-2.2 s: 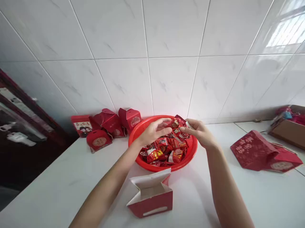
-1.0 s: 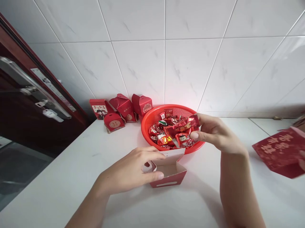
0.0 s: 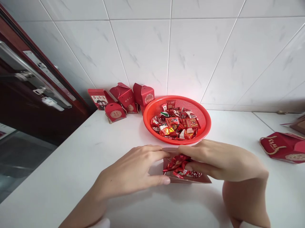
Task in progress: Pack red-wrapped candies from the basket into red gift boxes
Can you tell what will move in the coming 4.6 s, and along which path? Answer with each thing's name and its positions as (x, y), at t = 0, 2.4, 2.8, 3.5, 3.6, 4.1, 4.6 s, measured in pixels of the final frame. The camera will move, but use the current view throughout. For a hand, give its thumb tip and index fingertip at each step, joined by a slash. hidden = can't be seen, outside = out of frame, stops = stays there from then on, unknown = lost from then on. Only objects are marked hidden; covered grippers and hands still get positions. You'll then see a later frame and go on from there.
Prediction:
red gift bag with oval window: (183, 168) (177, 173) (177, 173) stops
bunch of red-wrapped candies: hidden (172, 180) (178, 175) stops
white and red CANDY packet: (191, 115) (191, 115) (191, 115) (191, 115) (191, 115) (192, 109) (195, 107)
left hand: (173, 180)/(176, 165) (164, 171)/(172, 165) (166, 158)/(173, 153) (182, 115)/(187, 116) (185, 115)/(191, 115) (193, 113)/(192, 112) (201, 110)/(196, 108)

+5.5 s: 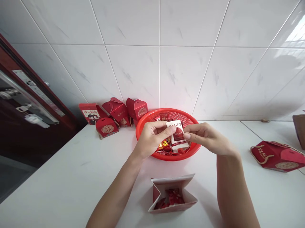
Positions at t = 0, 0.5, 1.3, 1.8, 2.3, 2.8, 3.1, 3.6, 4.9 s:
white and red CANDY packet: (176, 131) (176, 131) (176, 131) (175, 132) (173, 126) (173, 131) (184, 135) (192, 145) (190, 145)
left hand: (179, 127)/(179, 129) (177, 124)/(176, 134) (175, 130)/(169, 145) (174, 131)/(168, 146) (171, 123)/(172, 130) (175, 131)/(176, 136) (168, 127)/(168, 129) (175, 136)/(181, 137) (176, 134)/(170, 144)
right hand: (182, 139)/(187, 145) (180, 137)/(189, 144) (180, 134)/(182, 144) (178, 135)/(181, 144) (179, 136)/(178, 140) (176, 127)/(175, 126) (187, 132)/(185, 137) (198, 142)/(192, 145) (182, 134)/(179, 126)

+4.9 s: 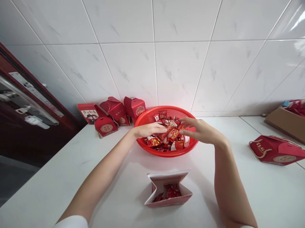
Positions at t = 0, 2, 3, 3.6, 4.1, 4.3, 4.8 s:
red gift bag with oval window: (168, 190) (164, 202) (156, 192) (160, 195) (154, 179) (153, 165) (158, 153)
long red-wrapped candy: hidden (183, 207) (154, 192) (159, 190) hidden hidden hidden
left hand: (172, 131)/(167, 141) (158, 218)/(171, 180) (158, 202)/(168, 166) (144, 203)/(164, 172) (141, 168)/(159, 152) (141, 145)/(156, 136) (145, 129)/(158, 121)
right hand: (178, 131)/(176, 123) (201, 203)/(199, 219) (171, 197)/(164, 210) (178, 208)/(168, 212) (180, 184)/(162, 169) (171, 163)/(161, 142) (173, 131)/(167, 117)

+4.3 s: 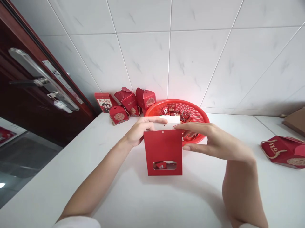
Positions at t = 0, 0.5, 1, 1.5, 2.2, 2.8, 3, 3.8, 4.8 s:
red gift bag with oval window: (164, 149) (169, 138) (175, 132) (172, 135) (171, 145) (171, 143) (171, 140) (173, 145) (250, 151)
left hand: (153, 131)/(167, 124) (158, 116)/(170, 110) (166, 118)/(163, 88) (163, 115)/(166, 107) (161, 118)/(161, 115) (161, 116)/(162, 113) (162, 115)/(161, 103) (168, 119)/(171, 123) (149, 110)/(149, 108)
right hand: (182, 147)/(172, 129) (185, 119)/(179, 107) (190, 117)/(185, 109) (188, 114)/(189, 97) (182, 118)/(178, 115) (181, 118)/(179, 117) (180, 116)/(176, 105) (181, 122)/(176, 125) unknown

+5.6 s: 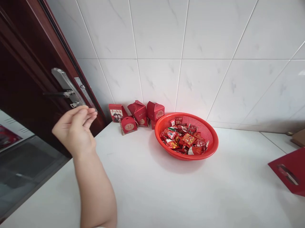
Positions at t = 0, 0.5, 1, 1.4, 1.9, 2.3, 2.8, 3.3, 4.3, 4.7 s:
red gift box with rounded flaps: (138, 111) (138, 111) (137, 109) (154, 161) (181, 173) (175, 175) (168, 182) (168, 178) (167, 191) (168, 193)
left hand: (88, 111)/(86, 108) (125, 108)/(121, 104) (140, 113)/(131, 98) (142, 168)/(155, 133) (175, 187)/(174, 162) (180, 182)/(168, 167) (161, 169)/(163, 174) (157, 173)/(159, 179) (166, 163)/(164, 162) (172, 163)/(168, 164)

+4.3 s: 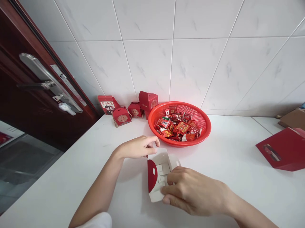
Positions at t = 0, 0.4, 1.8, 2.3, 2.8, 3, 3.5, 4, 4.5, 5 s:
red gift box with rounded flaps: (161, 176) (162, 178) (164, 165) (164, 166) (166, 166) (166, 166) (164, 167) (164, 168) stops
left hand: (158, 151)/(157, 151) (164, 151)/(162, 152) (157, 161)/(159, 152) (156, 162)/(164, 155) (164, 164)/(162, 164) (162, 170)/(160, 165) (147, 172)/(161, 159) (158, 172)/(169, 155) (167, 166)/(172, 156) (164, 162)/(173, 155)
right hand: (164, 202)/(173, 202) (164, 214)/(171, 203) (169, 189)/(169, 185) (170, 188)/(170, 186) (175, 187)/(171, 186) (175, 187)/(170, 186) (172, 188)/(170, 186) (160, 201)/(167, 181) (180, 114)/(177, 110) (168, 111)/(170, 108)

